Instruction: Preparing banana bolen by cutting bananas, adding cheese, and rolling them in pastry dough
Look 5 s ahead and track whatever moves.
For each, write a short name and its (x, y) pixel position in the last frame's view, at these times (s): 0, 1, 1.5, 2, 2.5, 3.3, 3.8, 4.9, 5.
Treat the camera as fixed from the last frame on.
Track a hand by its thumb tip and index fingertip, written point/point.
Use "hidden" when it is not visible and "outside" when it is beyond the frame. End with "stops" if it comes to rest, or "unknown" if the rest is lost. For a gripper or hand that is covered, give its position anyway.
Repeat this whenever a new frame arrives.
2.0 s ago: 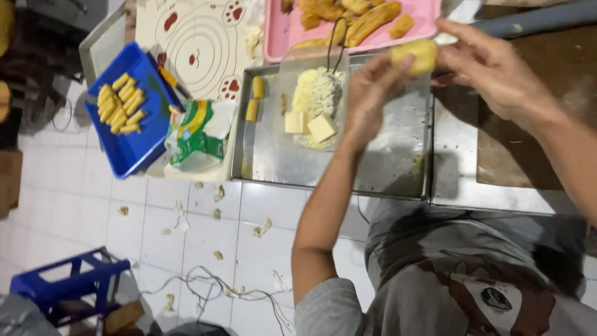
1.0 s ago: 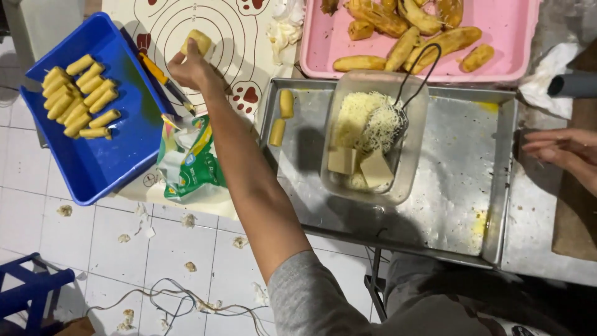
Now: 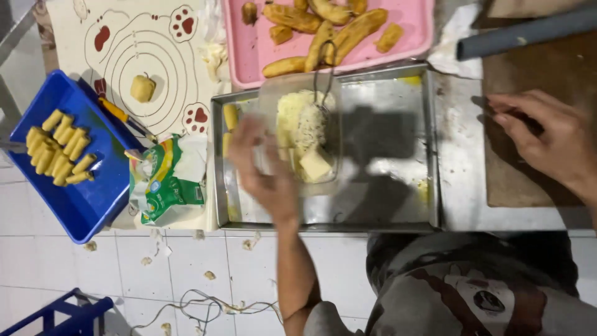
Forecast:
straight peeled banana: (320, 44) (320, 44) (320, 44) (320, 44) (320, 44) (320, 44) hidden (374, 37) (376, 31)
long browned banana: outside outside outside (392, 11) stops
left hand: (273, 136)/(265, 121) (364, 42)/(352, 2) outside (309, 13)/outside (335, 11)/outside (415, 88)/(429, 67) (351, 84)/(345, 45) (371, 51)/(360, 23) (378, 41)/(361, 18)
right hand: (502, 118)/(495, 96) (563, 149)/(556, 126) (550, 146)/(545, 121) (546, 138)/(543, 116) (543, 137)/(539, 113) (469, 119)/(451, 104) (463, 125)/(449, 109) stops

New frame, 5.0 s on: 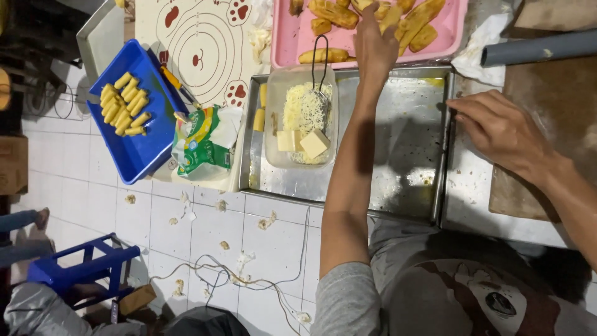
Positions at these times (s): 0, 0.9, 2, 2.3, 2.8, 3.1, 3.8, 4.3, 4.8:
straight peeled banana: (390, 19) (384, 32) (404, 61) (400, 61) (406, 63) (428, 71) (419, 93) (398, 103) (406, 107)
knife with yellow-orange handle: (178, 86) (178, 86) (178, 86) (178, 86) (178, 86) (178, 86) (178, 86) (178, 86) (171, 71)
left hand: (391, 29)/(376, 5) (378, 29)/(374, 11) (405, 65)/(397, 42) (401, 64)/(393, 43) (409, 68)/(400, 41) (433, 85)/(418, 44) (293, 73)/(281, 55) (196, 59)/(183, 55) (179, 53)/(164, 53)
right hand: (463, 119)/(452, 103) (466, 122)/(453, 107) (459, 129)/(442, 112) (457, 128)/(442, 111) (448, 124)/(438, 103) (438, 102)/(431, 68) (418, 114)/(410, 91) (401, 127)/(392, 106) (411, 124)/(402, 102)

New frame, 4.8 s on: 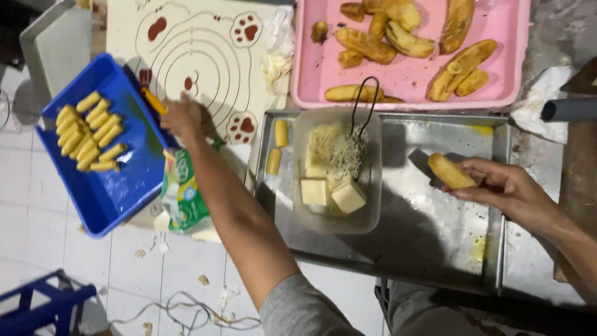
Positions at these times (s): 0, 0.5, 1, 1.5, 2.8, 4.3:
straight peeled banana: (451, 173) (434, 154) (434, 151) (434, 151) (470, 172) (442, 207)
knife with yellow-orange handle: (165, 112) (191, 94) (332, 60) (502, 215) (557, 230) (527, 260)
left hand: (173, 86)/(155, 86) (191, 90)/(181, 87) (260, 69)/(262, 57) (488, 197)/(503, 202) (473, 184)/(478, 170) (435, 183)/(452, 190)
right hand: (464, 200)/(450, 170) (448, 164)/(439, 130) (503, 164)/(519, 123) (495, 210)/(533, 180) (539, 219)/(547, 214) (512, 259)/(525, 243)

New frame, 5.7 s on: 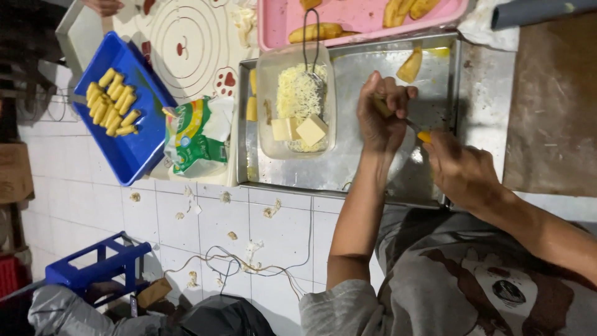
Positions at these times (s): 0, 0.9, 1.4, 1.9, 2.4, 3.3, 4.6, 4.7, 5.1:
straight peeled banana: (381, 105) (392, 93) (393, 93) (378, 87) (385, 104) stops
knife with yellow-orange handle: (417, 132) (423, 121) (419, 120) (439, 101) (468, 89) (446, 107) (430, 114) (433, 110) (439, 96)
tapered banana piece: (409, 65) (409, 65) (409, 65) (409, 65) (415, 59) (419, 72) (404, 77) (404, 77) (403, 66)
left hand: (373, 76)/(380, 96) (374, 72)/(389, 76) (370, 74)/(388, 75) (390, 75)/(387, 76) (413, 70)/(412, 50) (407, 60)/(435, 40) (407, 73)/(408, 57) (403, 71)/(403, 53) (406, 77)/(403, 50)
right hand: (429, 145)/(433, 140) (432, 127)/(436, 127) (436, 134)/(432, 126) (456, 117)/(447, 117) (482, 111)/(477, 107) (459, 126)/(463, 110) (465, 129)/(472, 111) (449, 124)/(447, 106) (451, 114)/(448, 96)

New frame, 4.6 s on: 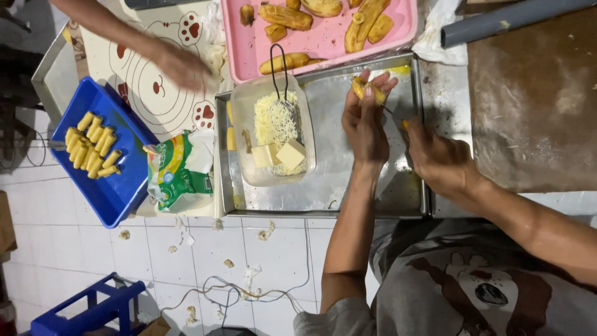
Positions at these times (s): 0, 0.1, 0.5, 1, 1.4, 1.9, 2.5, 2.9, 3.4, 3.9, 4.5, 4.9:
knife with yellow-orange handle: (401, 121) (402, 118) (404, 105) (416, 78) (401, 49) (411, 85) (369, 17) stops
tapered banana piece: (368, 91) (368, 91) (366, 82) (379, 84) stops
small banana slice: hidden hidden hidden (369, 64) (353, 37) (330, 108) stops
small yellow dough roll: (231, 139) (231, 139) (231, 139) (231, 139) (231, 139) hidden hidden hidden (442, 120) (513, 98) (526, 93) (526, 93)
gray pipe rolling pin: (518, 18) (518, 18) (518, 18) (518, 18) (518, 18) (518, 18) outside (573, 4) outside outside outside outside
left hand: (369, 88)/(369, 73) (365, 87)/(364, 69) (368, 92)/(363, 68) (376, 101)/(348, 73) (229, 142)/(222, 127) (247, 140)/(234, 120) (249, 130)/(234, 112) (240, 144)/(225, 127) (441, 136)/(458, 107) (523, 119)/(519, 67) (502, 95)/(509, 82) (491, 111)/(507, 79)
right hand: (435, 132)/(437, 115) (417, 131)/(412, 114) (416, 122)/(409, 105) (428, 91)/(421, 99) (420, 58)/(417, 65) (433, 86)/(427, 97) (490, 33)/(478, 6) (541, 34)/(528, 0) (576, 47)/(568, 1) outside (588, 83)/(573, 48) (547, 110)/(523, 84)

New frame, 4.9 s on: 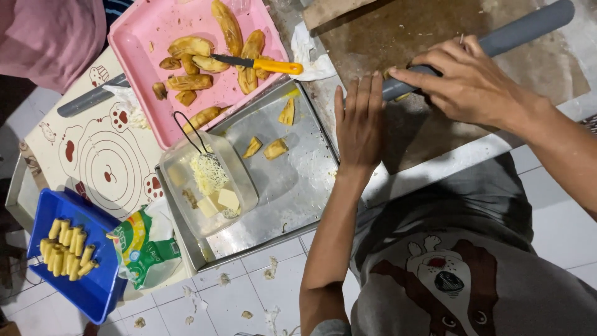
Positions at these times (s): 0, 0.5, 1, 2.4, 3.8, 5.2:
gray pipe rolling pin: (466, 55) (468, 48) (457, 38) (452, 27) (462, 52) (457, 64)
left hand: (384, 103)/(377, 76) (389, 94)/(372, 71) (381, 79)/(357, 52) (383, 69)/(366, 64) (387, 95)/(378, 71) (389, 100)/(373, 85)
right hand: (429, 86)/(395, 74) (416, 78)/(402, 46) (407, 64)/(393, 36) (396, 23)/(406, 25) (429, 79)/(419, 56) (442, 79)/(422, 61)

